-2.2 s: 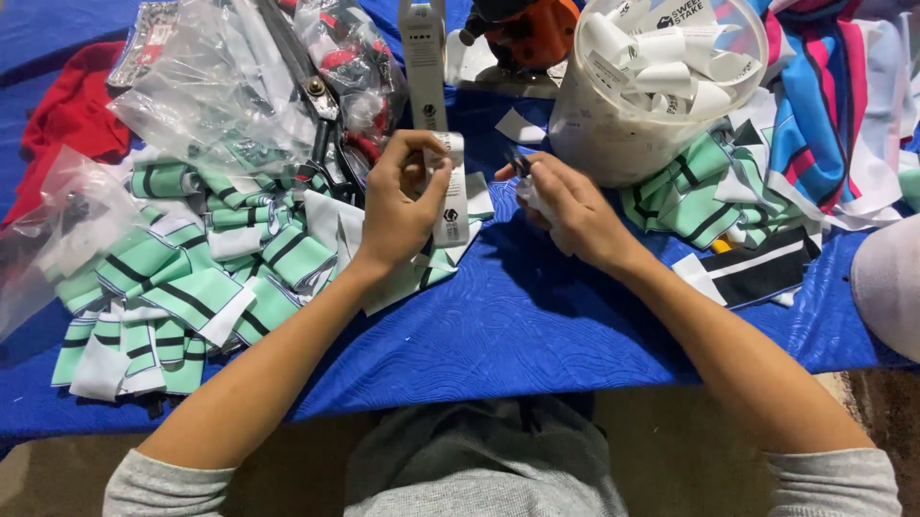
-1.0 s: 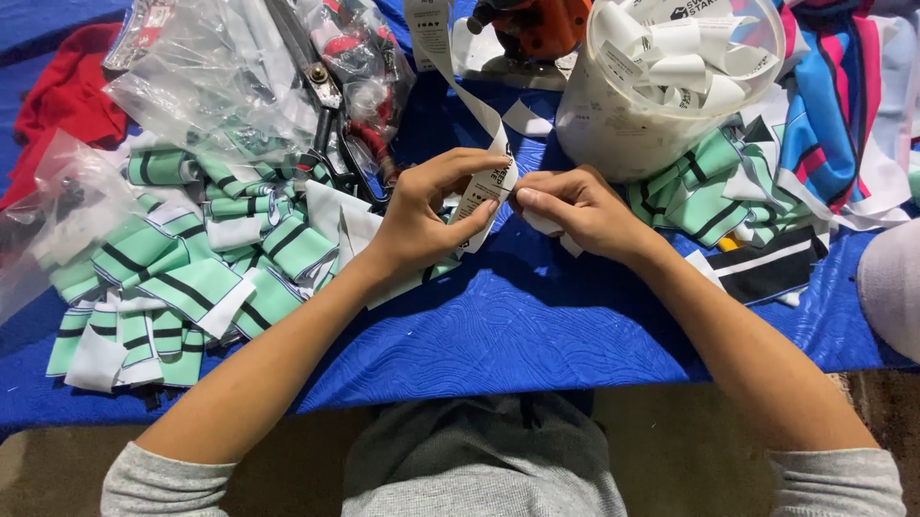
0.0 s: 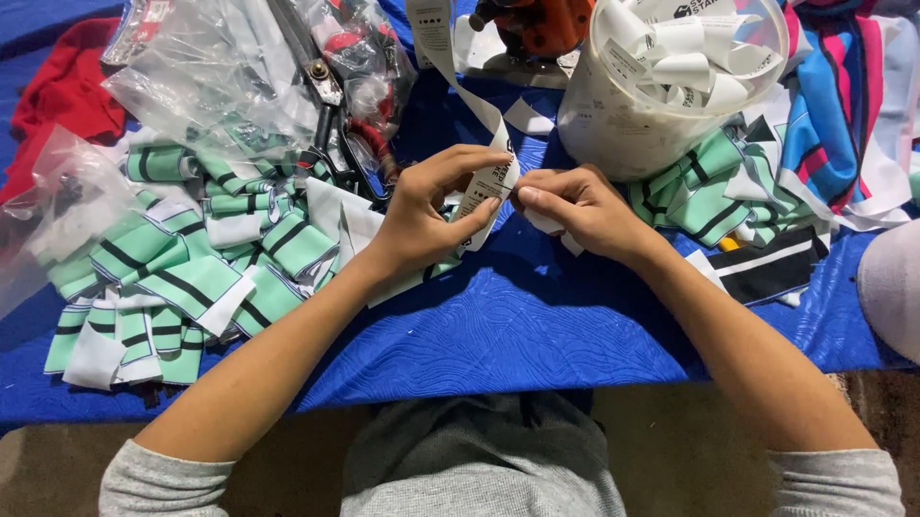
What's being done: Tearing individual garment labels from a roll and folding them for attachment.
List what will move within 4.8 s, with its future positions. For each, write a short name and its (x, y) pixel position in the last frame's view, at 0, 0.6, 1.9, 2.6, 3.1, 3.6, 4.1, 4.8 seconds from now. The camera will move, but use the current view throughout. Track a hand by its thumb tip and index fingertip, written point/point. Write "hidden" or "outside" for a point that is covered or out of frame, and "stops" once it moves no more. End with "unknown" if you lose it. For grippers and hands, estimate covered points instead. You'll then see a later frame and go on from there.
right hand: (518, 191)/(500, 206) (518, 192)/(499, 201) (513, 193)/(506, 216) (512, 195)/(509, 219) (508, 194)/(502, 215) (511, 192)/(503, 212) (515, 193)/(506, 210) (513, 193)/(514, 221)

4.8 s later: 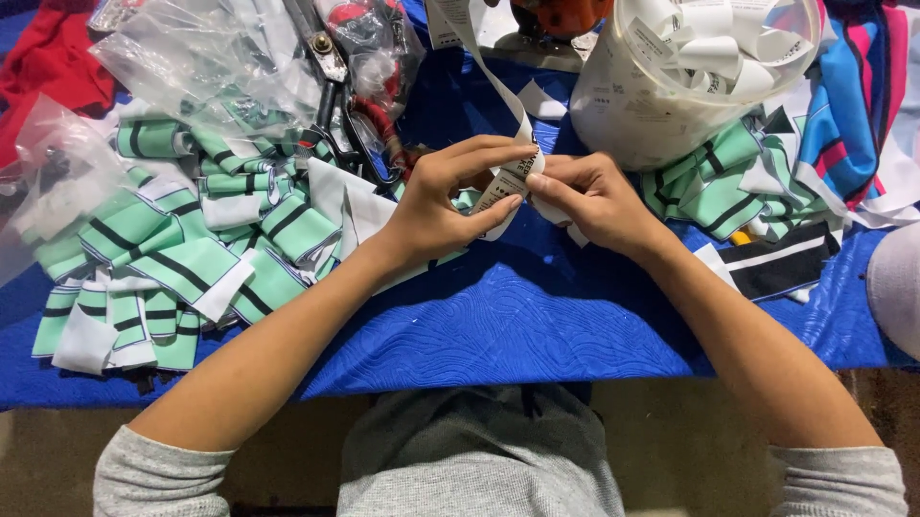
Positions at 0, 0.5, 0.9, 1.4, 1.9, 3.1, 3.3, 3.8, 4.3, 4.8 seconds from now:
long white printed label strip: (483, 69) (484, 69) (484, 69) (453, 67) (453, 85) (454, 93) stops
small dark thread snips: hidden hidden hidden (525, 148) (558, 166) (528, 158) (522, 163) (517, 165) stops
single white garment label: hidden hidden hidden (484, 179) (506, 179) hidden hidden hidden hidden hidden
small bunch of white labels: (556, 214) (556, 214) (556, 214) (550, 186) (562, 204) (544, 204) (539, 210) (535, 213) stops
left hand: (520, 198)/(534, 144) (519, 199)/(534, 144) (520, 199)/(535, 144) (507, 169)/(502, 97) (525, 194)/(502, 102) (507, 164)/(514, 152) (508, 167)/(515, 157) (510, 169)/(518, 160) stops
right hand: (525, 179)/(525, 209) (526, 179)/(528, 211) (526, 180)/(534, 214) (537, 160)/(526, 139) (525, 181)/(531, 182) (526, 176)/(520, 143) (524, 179)/(516, 147) stops

